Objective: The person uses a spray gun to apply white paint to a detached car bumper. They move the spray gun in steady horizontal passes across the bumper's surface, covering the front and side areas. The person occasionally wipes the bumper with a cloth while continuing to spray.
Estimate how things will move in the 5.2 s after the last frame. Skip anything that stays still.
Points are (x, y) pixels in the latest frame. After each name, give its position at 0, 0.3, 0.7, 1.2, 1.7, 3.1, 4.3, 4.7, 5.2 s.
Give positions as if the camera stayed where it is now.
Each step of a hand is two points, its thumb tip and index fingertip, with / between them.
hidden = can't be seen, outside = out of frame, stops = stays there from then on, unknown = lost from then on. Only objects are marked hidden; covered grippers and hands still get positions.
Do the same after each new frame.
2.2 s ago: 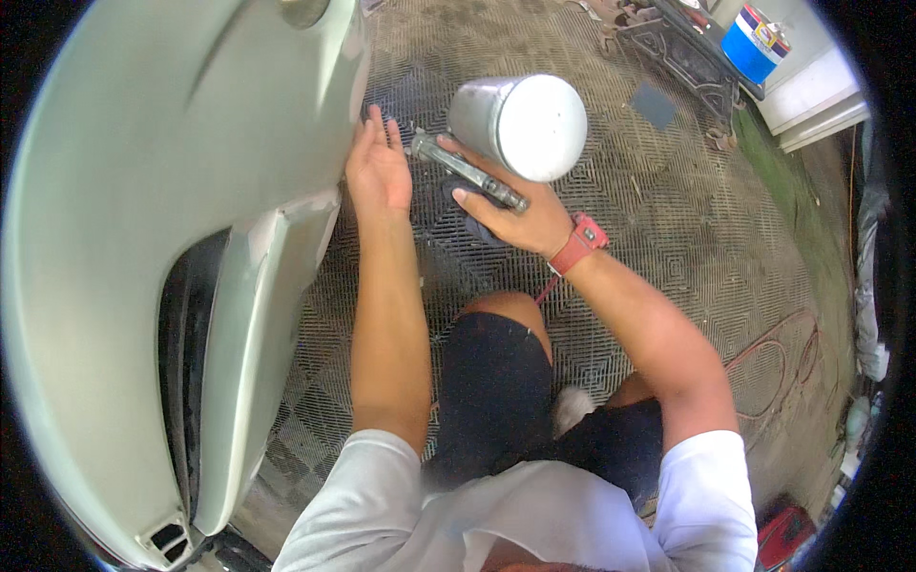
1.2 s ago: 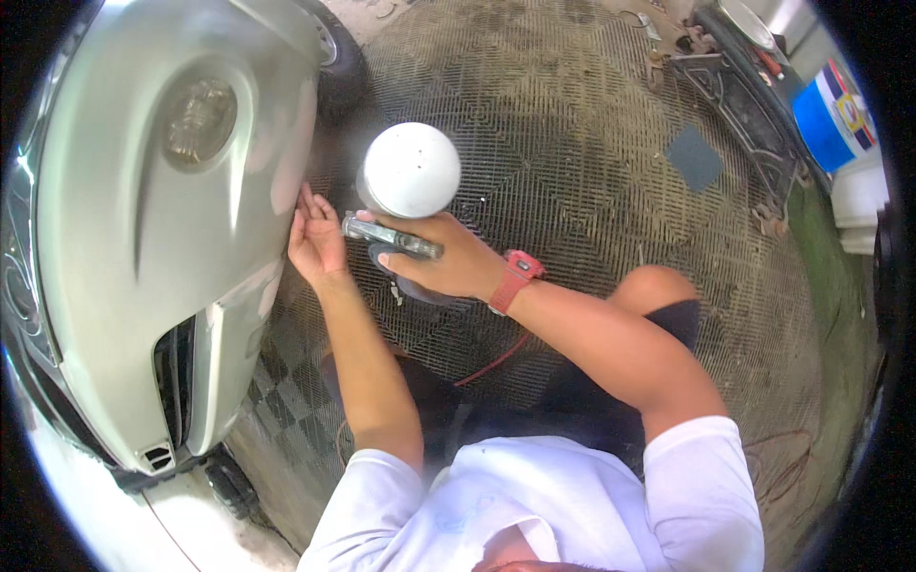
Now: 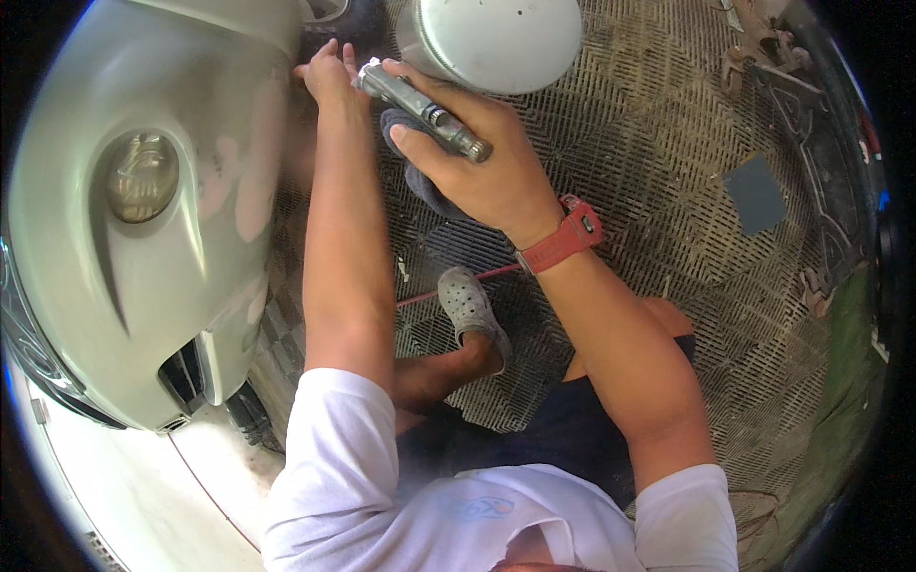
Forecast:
silver paint spray gun: (465, 64) (452, 74) (372, 107) (345, 128) (345, 128) (311, 245) (357, 183) (352, 155) (374, 80)
dark grey cloth: (422, 179) (422, 167) (398, 206) (418, 256) (418, 248) hidden hidden hidden (378, 161)
left hand: (339, 45)/(307, 56) (361, 27)/outside (326, 107)/(320, 102) (282, 216)/(289, 196) (290, 148)/(304, 121) (323, 237)/(300, 216) (292, 160)/(308, 148) (289, 133)/(322, 125) (288, 89)/(290, 78)
right hand: (406, 136)/(392, 74) (401, 120)/(394, 58) (365, 157)/(356, 101) (359, 219)/(334, 177) (358, 209)/(340, 168) (342, 266)/(331, 249) (369, 222)/(369, 193) (359, 194)/(359, 167) (349, 128)/(352, 100)

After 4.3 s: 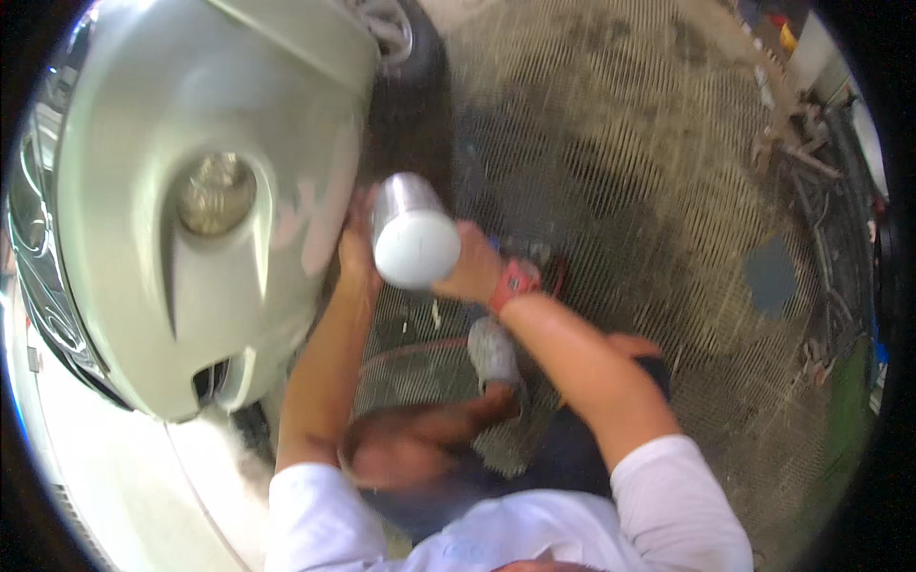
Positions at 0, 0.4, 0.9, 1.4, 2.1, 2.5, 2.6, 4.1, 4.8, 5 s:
silver paint spray gun: (412, 236) (414, 212) (445, 148) (408, 156) (344, 272) (439, 187) (461, 177) (496, 24) outside outside
dark grey cloth: hidden hidden (440, 224) (444, 257) (438, 271) (434, 280) (438, 267) (489, 104) (469, 39) outside
left hand: (351, 201)/(365, 191) (353, 176)/(382, 172) (354, 131)/(357, 120) (358, 167)/(375, 151) (320, 285)/(329, 262) (332, 231)/(330, 207) (343, 215)/(339, 193) (456, 52)/(445, 34) (446, 63)/(436, 57) (411, 40)/(410, 33)
right hand: (419, 273)/(422, 247) (416, 249)/(420, 224) (418, 189)/(423, 163) (400, 218)/(386, 181) (381, 320)/(351, 298) (410, 249)/(398, 206) (424, 239)/(416, 194) (463, 68)/(460, 52) (463, 26)/(459, 3) outside

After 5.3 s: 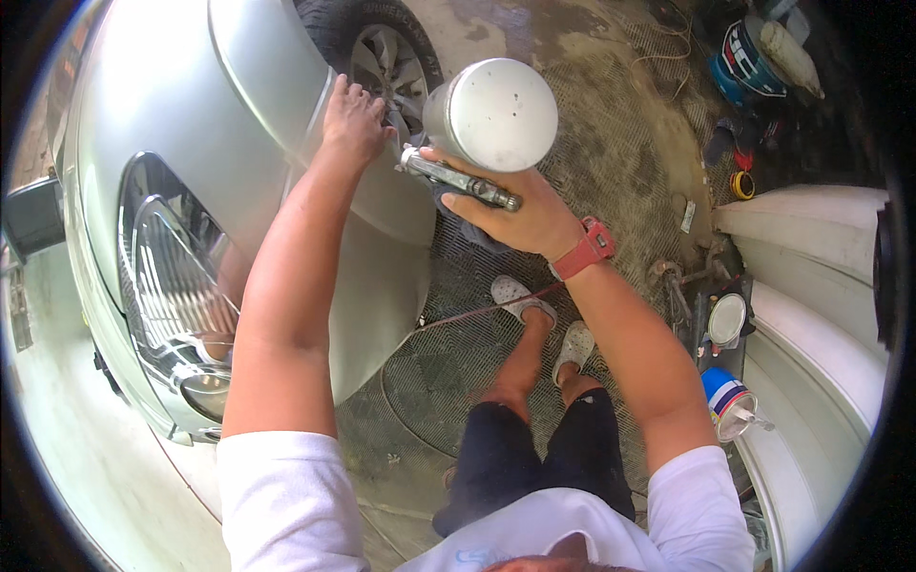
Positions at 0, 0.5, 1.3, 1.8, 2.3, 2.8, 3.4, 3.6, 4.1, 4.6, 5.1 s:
silver paint spray gun: (479, 133) (461, 118) (478, 68) (466, 125) (449, 118) (401, 56) (253, 152) (238, 219) (240, 428) (296, 481) (381, 441)
dark grey cloth: (472, 229) (446, 219) (529, 102) hidden hidden (451, 99) (290, 262) (300, 346) (365, 474) (396, 520) (439, 472)
left hand: (390, 133)/(370, 106) (385, 163)/(385, 124) (423, 227)/(415, 194) (472, 229)/(463, 205) (471, 204)/(463, 180) (379, 221)/(380, 174) (326, 324)/(294, 268) (317, 323)/(276, 266) (409, 457)/(365, 459) (542, 486)/(548, 481) (465, 449)/(463, 435)
right hand: (453, 207)/(427, 157) (424, 195)/(402, 131) (490, 93)/(475, 90) (488, 139)/(479, 141) (475, 132)/(465, 134) (409, 97)/(381, 93) (265, 256)/(241, 224) (267, 330)/(240, 290) (295, 471)/(262, 427) (350, 512)/(329, 481) (400, 461)/(372, 431)

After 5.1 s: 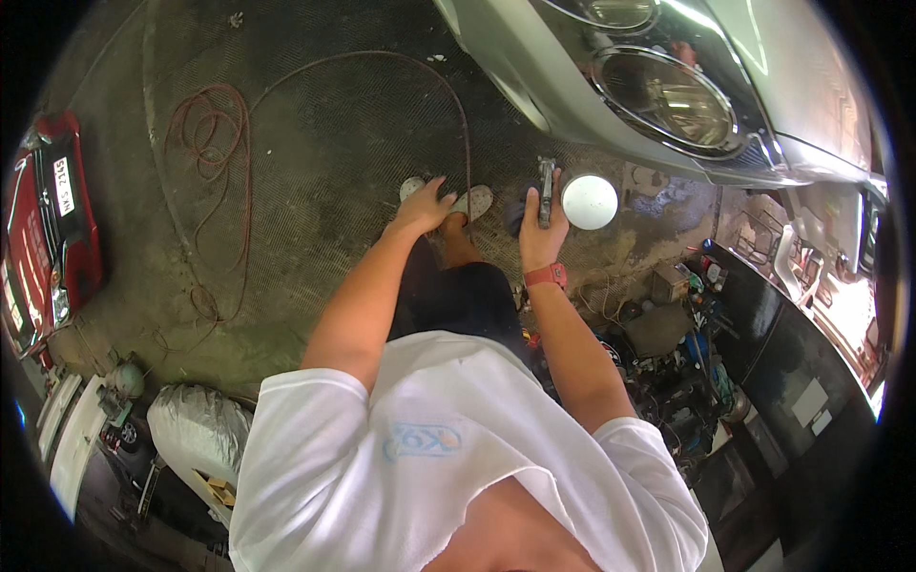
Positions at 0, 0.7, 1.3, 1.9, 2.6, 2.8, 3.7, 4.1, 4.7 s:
silver paint spray gun: (575, 200) (564, 203) (553, 201) (556, 215) (530, 201) (527, 202) (510, 198) (503, 202) (544, 220)
dark grey cloth: (520, 222) (503, 192) (484, 186) (490, 193) (474, 183) (470, 184) (465, 172) (460, 170) (494, 173)
left hand: (452, 195)/(437, 178) (536, 165)/(549, 130) (515, 154)/(520, 145) (535, 183)/(538, 178) (297, 249)/(285, 271) (313, 258)/(291, 264) (521, 102)/(485, 107) (489, 65)/(493, 113) (552, 123)/(543, 169)
right hand: (532, 190)/(555, 169) (521, 185)/(549, 180) (508, 172)/(528, 179) (515, 186)/(537, 187) (491, 178)/(519, 170) (489, 179)/(516, 170) (479, 169)/(506, 166) (478, 169)/(504, 169) (516, 178)/(539, 183)

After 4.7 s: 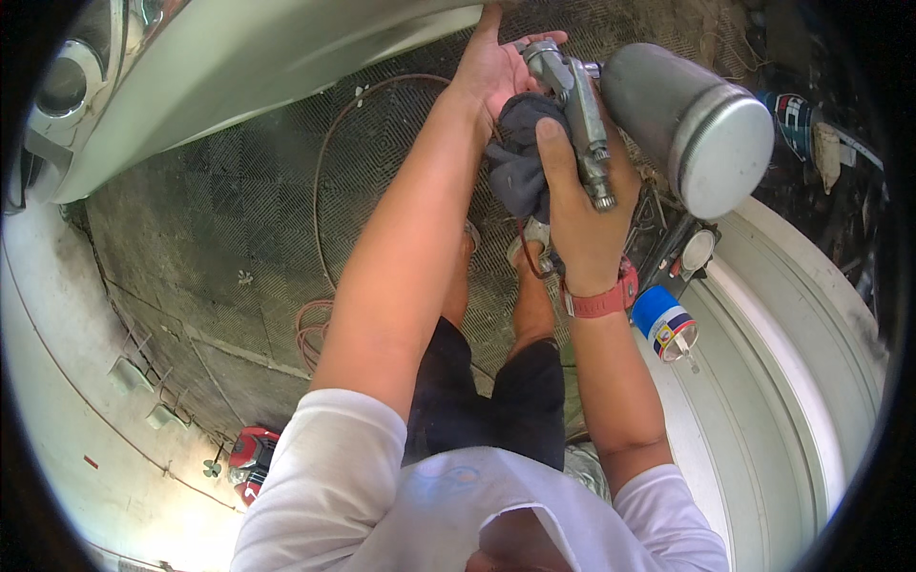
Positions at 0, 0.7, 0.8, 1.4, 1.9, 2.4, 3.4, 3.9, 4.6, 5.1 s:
silver paint spray gun: (651, 126) (648, 147) (644, 146) (628, 130) (602, 135) (641, 134) (242, 155) (233, 148) (88, 103) outside
dark grey cloth: (518, 157) (516, 171) (516, 170) (507, 164) (485, 199) (521, 228) (246, 280) (237, 275) (177, 300) (248, 289)
left hand: (480, 1)/(556, 45) (389, 22)/(491, 40) (413, 2)/(498, 18) (454, 12)/(478, 57) (400, 82)/(430, 99) (434, 398)/(432, 400) (209, 52)/(114, 160) (115, 117)/(128, 183) (136, 81)/(94, 171) (118, 115)/(119, 170)
right hand: (547, 127)/(577, 82) (540, 149)/(571, 92) (541, 148)/(572, 92) (523, 138)/(554, 87) (500, 169)/(517, 102) (534, 174)/(546, 126) (213, 249)/(215, 153) (211, 238)/(210, 136) (132, 256)/(121, 140) (203, 244)/(198, 99)

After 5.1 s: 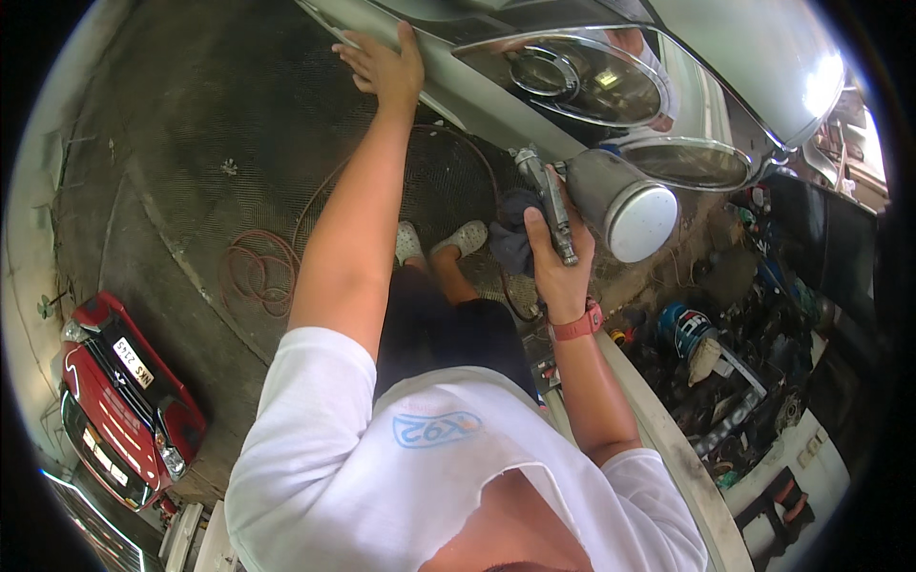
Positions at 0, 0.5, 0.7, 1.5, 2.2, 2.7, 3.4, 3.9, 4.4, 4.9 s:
silver paint spray gun: (601, 203) (656, 264) (686, 292) (662, 260) (527, 164) (502, 168) (555, 208) (546, 190) (558, 219) (558, 206)
dark grey cloth: (512, 232) (576, 269) (613, 292) (592, 264) (449, 195) (406, 172) (454, 209) (442, 200) (458, 234) (453, 225)
left hand: (415, 24)/(346, 32) (533, 115)/(466, 118) (611, 202)/(562, 194) (592, 188)/(593, 165) (375, 34)/(356, 25) (458, 72)/(377, 62) (524, 122)/(422, 88) (444, 46)/(367, 70) (419, 23)/(349, 53) (444, 42)/(368, 59)
right hand: (530, 214)/(551, 174) (602, 256)/(623, 227) (639, 272)/(656, 254) (615, 248)/(629, 228) (459, 170)/(488, 136) (423, 155)/(466, 129) (472, 191)/(511, 170) (462, 179)/(499, 147) (480, 207)/(514, 177) (474, 202)/(508, 166)

